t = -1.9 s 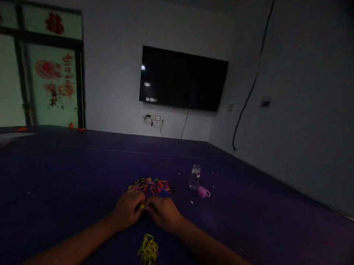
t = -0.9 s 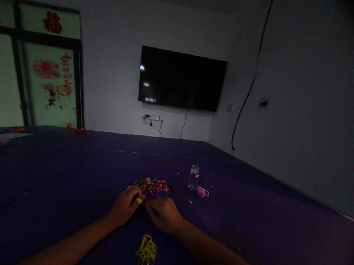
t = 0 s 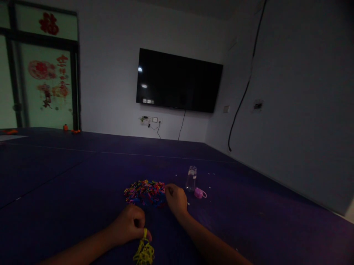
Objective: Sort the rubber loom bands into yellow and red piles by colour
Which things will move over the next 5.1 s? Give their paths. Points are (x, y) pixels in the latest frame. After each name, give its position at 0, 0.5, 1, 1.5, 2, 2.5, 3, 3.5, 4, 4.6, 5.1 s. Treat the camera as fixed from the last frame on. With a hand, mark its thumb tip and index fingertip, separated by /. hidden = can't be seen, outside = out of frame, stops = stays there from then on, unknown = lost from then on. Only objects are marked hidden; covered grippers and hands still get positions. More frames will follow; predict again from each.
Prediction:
small bunch of yellow loom bands: (145, 233) (140, 233) (139, 235) (139, 237) (139, 236) (139, 236) (139, 236) (138, 236) (138, 239) stops
left hand: (154, 238)/(136, 234) (147, 244)/(139, 228) (147, 246)/(136, 232) (146, 246)/(137, 234) (146, 246)/(138, 235) (146, 243)/(139, 236) (145, 242)/(139, 236) (144, 246)/(140, 235) (145, 247)/(141, 241) stops

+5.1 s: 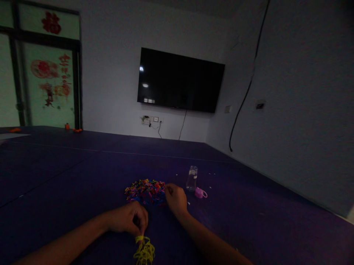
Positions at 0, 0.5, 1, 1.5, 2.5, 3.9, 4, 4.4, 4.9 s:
left hand: (144, 244)/(144, 241) (145, 243)/(144, 242) (145, 243)/(144, 242) (147, 241)/(147, 242) (141, 200)/(146, 200) (143, 204)/(148, 198) (143, 203)/(148, 196) (146, 207)/(154, 197) (143, 204)/(148, 199)
right hand: (167, 188)/(163, 190) (167, 188)/(163, 190) (174, 189)/(169, 181) (173, 194)/(162, 189) (170, 194)/(162, 193) (161, 197)/(150, 192) (160, 198)/(147, 194) (160, 199)/(148, 193) (162, 199)/(150, 196)

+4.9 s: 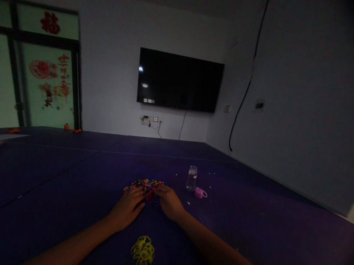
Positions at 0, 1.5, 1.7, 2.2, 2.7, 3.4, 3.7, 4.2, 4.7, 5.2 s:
left hand: (143, 204)/(148, 199) (140, 199)/(148, 195) (141, 201)/(148, 197) (140, 199)/(147, 196) (139, 197)/(147, 199) (139, 195)/(146, 195) (138, 194)/(145, 193) (135, 195)/(142, 191) (139, 197)/(145, 192) (148, 206)/(148, 204)
right hand: (161, 199)/(150, 196) (162, 199)/(152, 197) (164, 196)/(155, 193) (167, 192)/(162, 193) (164, 194)/(161, 197) (166, 194)/(161, 196) (167, 194)/(161, 196) (167, 194)/(161, 194) (166, 190)/(159, 189) (147, 204)/(143, 205)

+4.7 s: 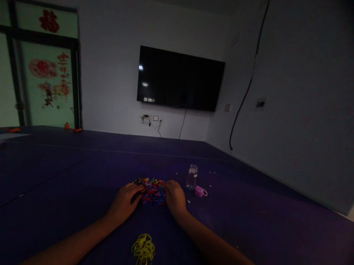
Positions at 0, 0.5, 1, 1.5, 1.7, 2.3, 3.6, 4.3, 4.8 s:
left hand: (140, 195)/(145, 190) (149, 204)/(149, 202) (143, 206)/(145, 208) (139, 215)/(140, 214) (139, 213)/(143, 213) (152, 216)/(142, 230) (144, 201)/(148, 194) stops
right hand: (166, 188)/(159, 187) (147, 202)/(143, 203) (151, 207)/(142, 206) (154, 204)/(146, 202) (154, 204)/(146, 202) (155, 203)/(147, 201) (152, 198)/(145, 193) (152, 196)/(148, 194) (149, 200)/(147, 192)

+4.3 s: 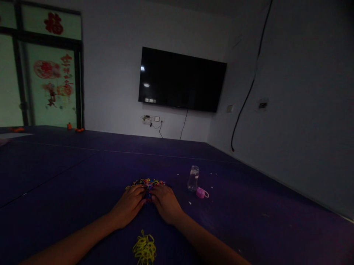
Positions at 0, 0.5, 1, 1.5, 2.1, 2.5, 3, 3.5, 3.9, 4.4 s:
left hand: (144, 201)/(148, 197) (146, 202)/(149, 197) (144, 201)/(149, 196) (143, 194)/(149, 192) (140, 195)/(147, 195) stops
right hand: (153, 197)/(148, 195) (149, 201)/(148, 193) (154, 195)/(150, 192) (149, 202)/(147, 194) (147, 203)/(144, 194) (148, 201)/(146, 192) (151, 201)/(146, 193) (148, 204)/(142, 195) (151, 200)/(146, 193) (151, 199)/(149, 203)

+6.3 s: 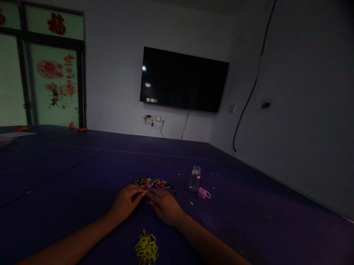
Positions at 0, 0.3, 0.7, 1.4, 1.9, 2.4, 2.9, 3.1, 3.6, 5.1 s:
yellow loom band: (145, 191) (146, 193) (144, 195) (146, 199) (154, 231) hidden hidden hidden hidden hidden
left hand: (143, 193)/(146, 194) (144, 194)/(146, 195) (142, 195)/(147, 194) (147, 199)/(146, 205) (156, 232)/(153, 237) (157, 247)/(153, 248) (148, 201)/(152, 202) (147, 202)/(151, 204) (145, 201)/(148, 203) (143, 202)/(147, 200)
right hand: (151, 204)/(143, 195) (150, 205)/(143, 197) (150, 205)/(143, 197) (152, 201)/(145, 202) (173, 182)/(170, 187) (170, 185)/(168, 191) (169, 184)/(167, 191) (168, 185)/(166, 191) (168, 183)/(164, 189) (158, 192)/(155, 198)

